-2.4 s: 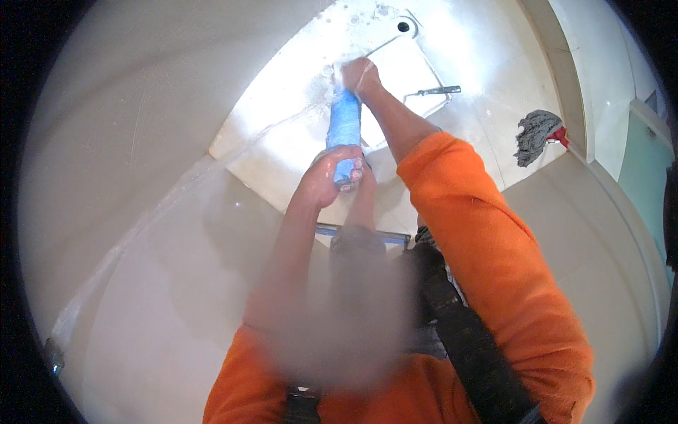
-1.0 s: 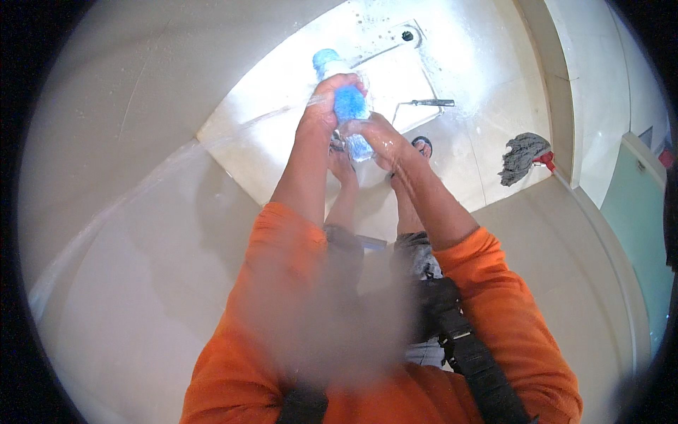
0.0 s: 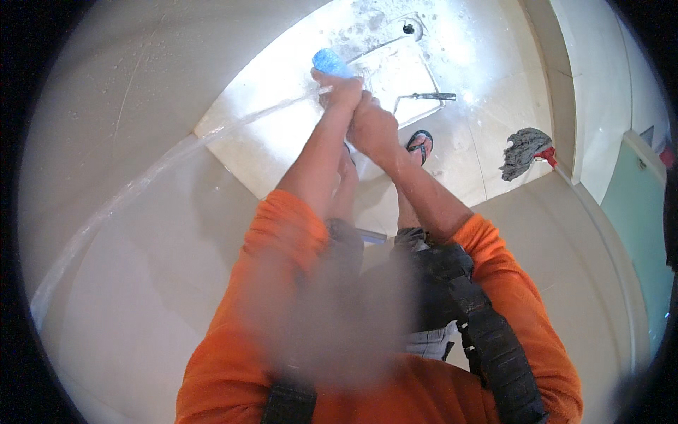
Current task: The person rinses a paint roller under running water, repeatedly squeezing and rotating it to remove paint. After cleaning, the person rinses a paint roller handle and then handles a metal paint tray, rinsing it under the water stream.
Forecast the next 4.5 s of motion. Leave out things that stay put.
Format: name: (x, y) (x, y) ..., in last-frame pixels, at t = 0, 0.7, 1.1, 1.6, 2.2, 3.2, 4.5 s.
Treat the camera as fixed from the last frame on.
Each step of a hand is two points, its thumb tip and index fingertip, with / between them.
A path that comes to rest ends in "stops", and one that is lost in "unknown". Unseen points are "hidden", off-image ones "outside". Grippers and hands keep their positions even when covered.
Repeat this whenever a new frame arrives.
blue paint roller sleeve: (344, 90) (354, 88) (358, 84) (338, 92) (334, 123) (356, 82) (342, 83)
left hand: (359, 77)/(315, 70) (324, 39)/(329, 40) (326, 95)/(318, 91) (336, 130)/(318, 117) (343, 153)/(342, 149) (348, 80)/(322, 68) (362, 85)/(359, 90)
right hand: (349, 120)/(366, 100) (384, 108)/(380, 109) (350, 72)/(343, 78) (318, 91)/(326, 97) (326, 86)/(325, 88) (345, 94)/(352, 79) (339, 107)/(362, 84)

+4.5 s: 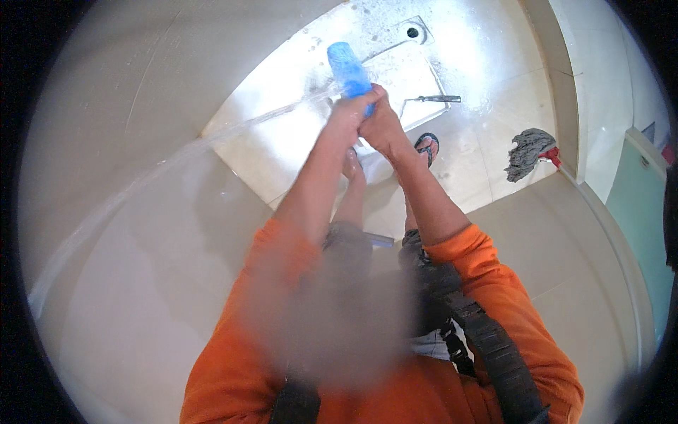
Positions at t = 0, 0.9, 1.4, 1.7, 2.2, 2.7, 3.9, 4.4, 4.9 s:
blue paint roller sleeve: (355, 85) (368, 124) (360, 108) (368, 122) (371, 86) (350, 94) (355, 131) (357, 119) (368, 73)
left hand: (375, 87)/(371, 92) (357, 70)/(367, 70) (345, 50)/(332, 57) (350, 54)/(339, 73) (383, 69)/(351, 70) (362, 77)/(359, 79) (340, 70)/(348, 72) (343, 52)/(347, 60) (364, 116)/(351, 107)
right hand: (352, 109)/(374, 85) (379, 144)/(363, 146) (357, 144)/(379, 137) (360, 153)/(365, 151) (369, 117)/(389, 107) (351, 125)/(370, 112) (353, 153)/(345, 151) (349, 150)/(360, 126) (377, 73)/(394, 41)

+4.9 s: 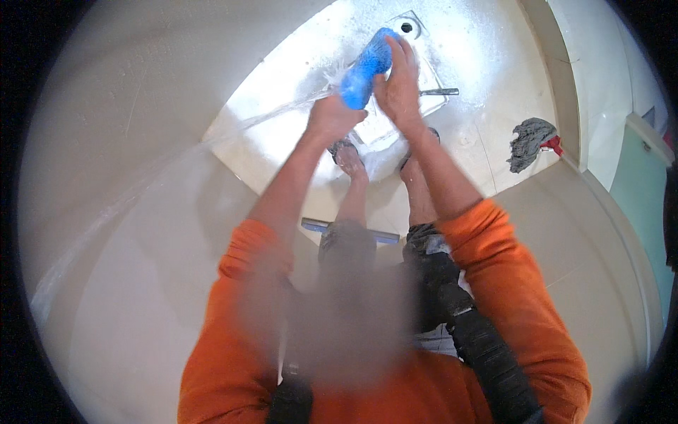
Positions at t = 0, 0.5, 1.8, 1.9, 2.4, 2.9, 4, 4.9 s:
blue paint roller sleeve: (364, 71) (342, 97) (350, 89) (354, 81) (360, 94) (354, 110) (319, 64) (341, 121)
left hand: (363, 114)/(350, 106) (350, 132)/(333, 125) (343, 74)/(344, 76) (366, 75)/(366, 80) (374, 98)/(362, 96) (337, 62)/(353, 59) (331, 106)/(327, 99) (340, 152)/(353, 152)
right hand: (373, 71)/(388, 37) (328, 77)/(334, 78) (356, 107)/(372, 88) (357, 107)/(379, 89) (355, 137)/(377, 125) (358, 145)/(343, 144) (308, 104)/(330, 101) (328, 92)/(327, 97)

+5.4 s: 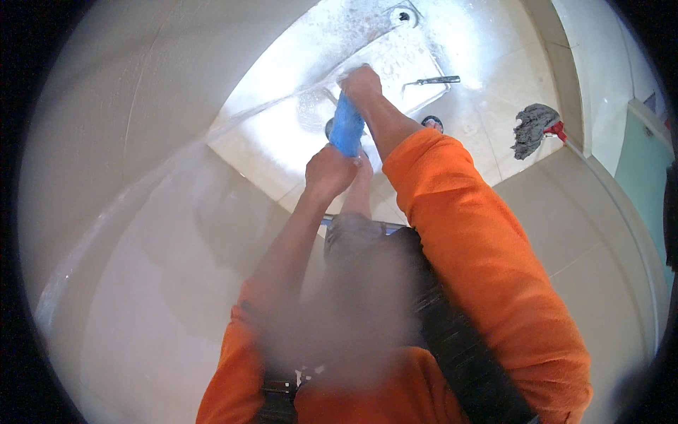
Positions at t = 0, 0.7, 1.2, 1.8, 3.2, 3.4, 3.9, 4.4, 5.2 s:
blue paint roller sleeve: (347, 121) (339, 48) (335, 76) (351, 76) (341, 129) (339, 124) (345, 42) (353, 57) (326, 120)
left hand: (355, 162)/(340, 159) (345, 64)/(338, 48) (336, 79)/(330, 71) (345, 117)/(339, 95) (333, 156)/(355, 149) (351, 143)/(360, 144) (343, 69)/(325, 61) (364, 91)/(356, 88) (339, 154)/(317, 149)
right hand: (338, 83)/(349, 78) (349, 31)/(333, 35) (349, 60)/(329, 59) (341, 83)/(338, 81) (331, 71)/(329, 76) (327, 63)/(335, 69) (325, 57)/(326, 60) (336, 53)/(334, 50) (314, 85)/(332, 73)

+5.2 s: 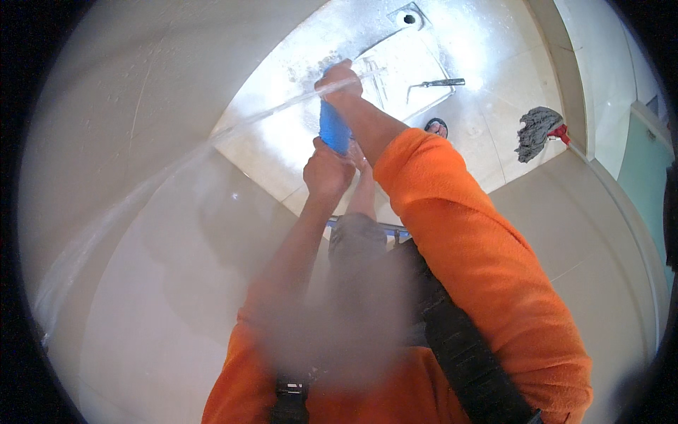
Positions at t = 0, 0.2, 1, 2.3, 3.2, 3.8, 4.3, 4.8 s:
blue paint roller sleeve: (335, 119) (338, 122) (342, 88) (348, 93) (334, 92) (356, 109) (323, 77) (357, 101)
left hand: (348, 154)/(325, 148) (354, 155)/(325, 146) (338, 88)/(343, 84) (345, 67)/(348, 79) (352, 67)/(324, 56) (337, 40)/(349, 53) (342, 60)/(339, 66) (341, 38)/(352, 36)
right hand: (323, 84)/(340, 72) (323, 86)/(335, 78) (335, 99)/(341, 69) (345, 85)/(342, 84) (335, 112)/(351, 90) (355, 127)/(349, 127) (330, 109)/(348, 88) (376, 112)/(347, 127)

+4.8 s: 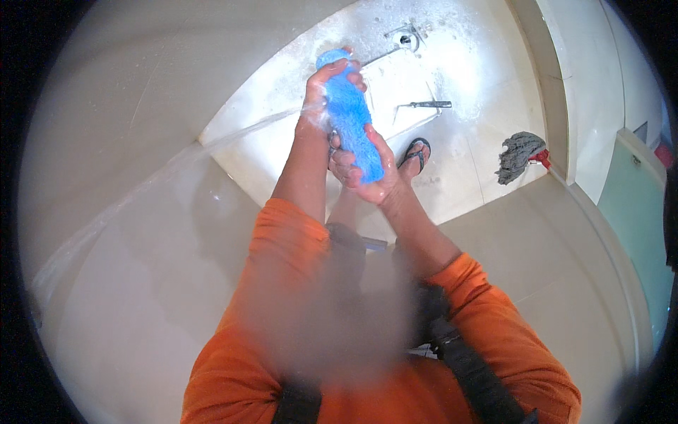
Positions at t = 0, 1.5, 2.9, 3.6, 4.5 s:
blue paint roller sleeve: (350, 117) (307, 76) (354, 133) (343, 91) (348, 129)
left hand: (343, 57)/(352, 56) (315, 61)/(316, 61) (356, 76)/(359, 78) (342, 49)/(327, 56) (351, 65)/(343, 76)
right hand: (365, 128)/(338, 139) (313, 121)/(322, 118) (353, 153)/(345, 159) (340, 118)/(363, 95) (333, 117)/(322, 123)

